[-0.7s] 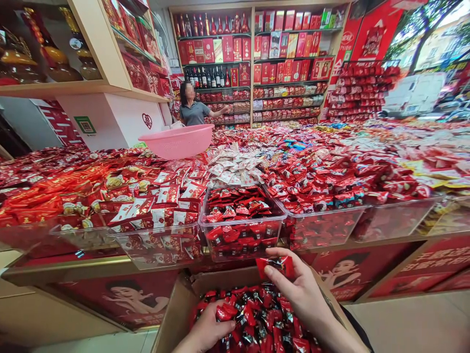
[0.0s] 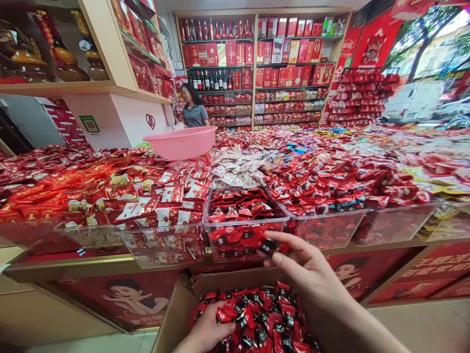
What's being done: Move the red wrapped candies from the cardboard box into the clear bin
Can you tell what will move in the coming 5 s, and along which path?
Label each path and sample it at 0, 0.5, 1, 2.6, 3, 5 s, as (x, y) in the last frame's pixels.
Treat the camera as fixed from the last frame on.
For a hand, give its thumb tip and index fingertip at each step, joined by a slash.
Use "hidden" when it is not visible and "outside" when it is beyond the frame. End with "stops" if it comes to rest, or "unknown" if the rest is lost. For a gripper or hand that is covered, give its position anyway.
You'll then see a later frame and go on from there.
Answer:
red and black wrapped candy: (226, 314) (224, 313) (225, 313) hidden (242, 275) hidden
red and black wrapped candy: hidden hidden hidden (303, 294) (266, 268) hidden
right hand: (275, 253)/(269, 234) (234, 213)/(236, 210) (236, 211)/(238, 212) (291, 312)/(292, 294) (272, 279)/(269, 274) (234, 220)/(233, 219)

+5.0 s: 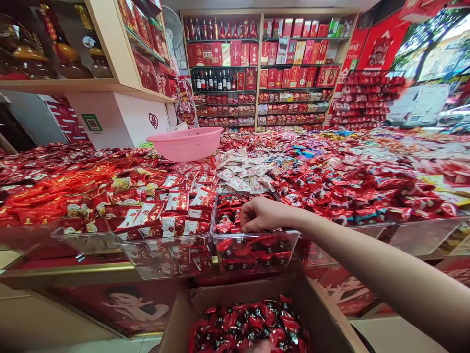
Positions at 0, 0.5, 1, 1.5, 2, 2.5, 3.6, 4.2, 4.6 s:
red and black wrapped candy: hidden hidden (263, 338) (265, 323) (246, 311) (261, 315) hidden hidden hidden
right hand: (245, 230)/(243, 229) (254, 232)/(251, 232) (256, 228)/(254, 228) (270, 311)/(270, 313) (279, 332)/(264, 306) (272, 299)/(272, 308) (286, 212)/(284, 211) (291, 225)/(284, 223) (290, 222)/(281, 223)

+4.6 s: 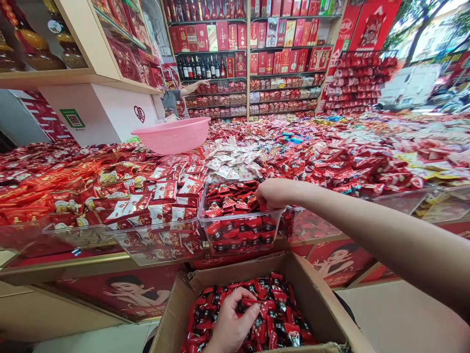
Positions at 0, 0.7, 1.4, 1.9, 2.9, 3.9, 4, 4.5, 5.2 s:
red and black wrapped candy: (248, 302) (247, 293) (255, 285) (257, 272) hidden (252, 206) (250, 194) hidden hidden
left hand: (258, 304)/(256, 302) (254, 301)/(246, 285) (255, 297)/(248, 274) (255, 299)/(258, 288) (257, 300)/(259, 298) (259, 300)/(260, 298) (258, 299)/(260, 298) (257, 301)/(258, 299) (249, 306)/(251, 283)
right hand: (272, 204)/(265, 206) (259, 239)/(261, 242) (259, 278)/(257, 287) (268, 265)/(260, 262) (255, 212)/(250, 211) (255, 200)/(250, 201) (252, 190)/(249, 192) (217, 189)/(219, 193) (228, 211)/(225, 200)

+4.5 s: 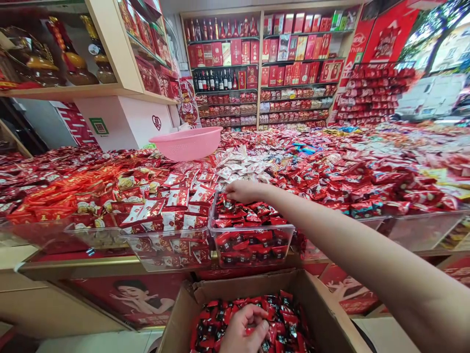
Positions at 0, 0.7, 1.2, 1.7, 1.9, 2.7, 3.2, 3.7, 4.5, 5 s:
red and black wrapped candy: hidden (253, 321) (249, 301) (254, 304) (251, 304) hidden hidden hidden hidden hidden
left hand: (267, 322)/(267, 319) (258, 325)/(260, 300) (253, 304)/(247, 287) (249, 298)/(249, 290) (247, 297)/(251, 290) (265, 328)/(265, 323) (265, 332)/(266, 326) stops
right hand: (229, 198)/(231, 201) (239, 221)/(237, 209) (270, 316)/(266, 307) (265, 316)/(259, 315) (269, 323)/(256, 318) (247, 227)/(239, 213) (239, 217)/(243, 217) (243, 225)/(242, 218) (239, 221)/(241, 210) (254, 245)/(252, 242)

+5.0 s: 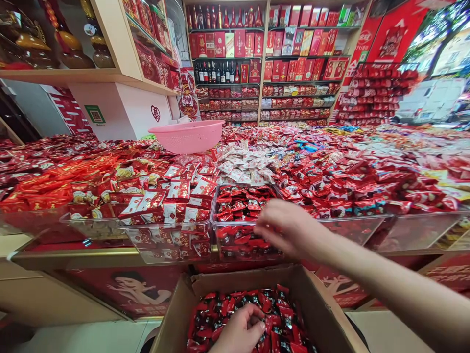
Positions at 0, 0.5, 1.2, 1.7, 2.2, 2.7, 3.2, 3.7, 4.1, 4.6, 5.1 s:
red and black wrapped candy: hidden hidden (267, 298) (264, 293) (261, 298) (262, 300) hidden hidden hidden (246, 177) hidden
left hand: (264, 324)/(266, 319) (265, 330)/(268, 324) (262, 304)/(262, 289) (256, 294)/(258, 286) (263, 304)/(263, 301) (247, 289)/(259, 305) (260, 306)/(262, 319) (265, 312)/(265, 322) (265, 313)/(266, 320) (266, 313)/(266, 322) (267, 317)/(267, 322)

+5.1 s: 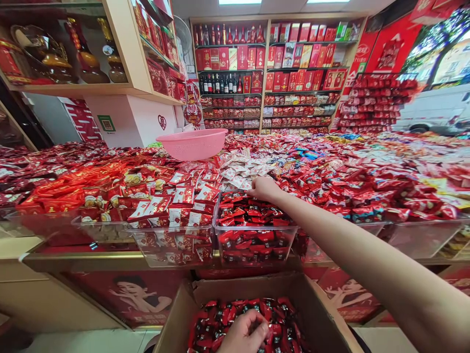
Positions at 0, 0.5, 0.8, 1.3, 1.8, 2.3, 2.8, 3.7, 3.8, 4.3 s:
red and black wrapped candy: hidden hidden hidden hidden hidden (252, 315) (260, 291) (255, 294) (252, 297) (254, 307)
left hand: (268, 324)/(269, 330) (268, 326)/(269, 330) (267, 330)/(269, 331) outside outside (251, 289)/(258, 296) (260, 300)/(264, 309) (251, 289)/(249, 280) (250, 293)/(247, 277) (259, 311)/(255, 288)
right hand: (250, 190)/(254, 189) (268, 198)/(267, 199) (268, 198)/(266, 199) outside/(265, 330) (275, 352)/(266, 351) (260, 307)/(250, 292) (265, 279)/(265, 275) (258, 298)/(256, 289) (260, 306)/(258, 298) (261, 315)/(257, 310)

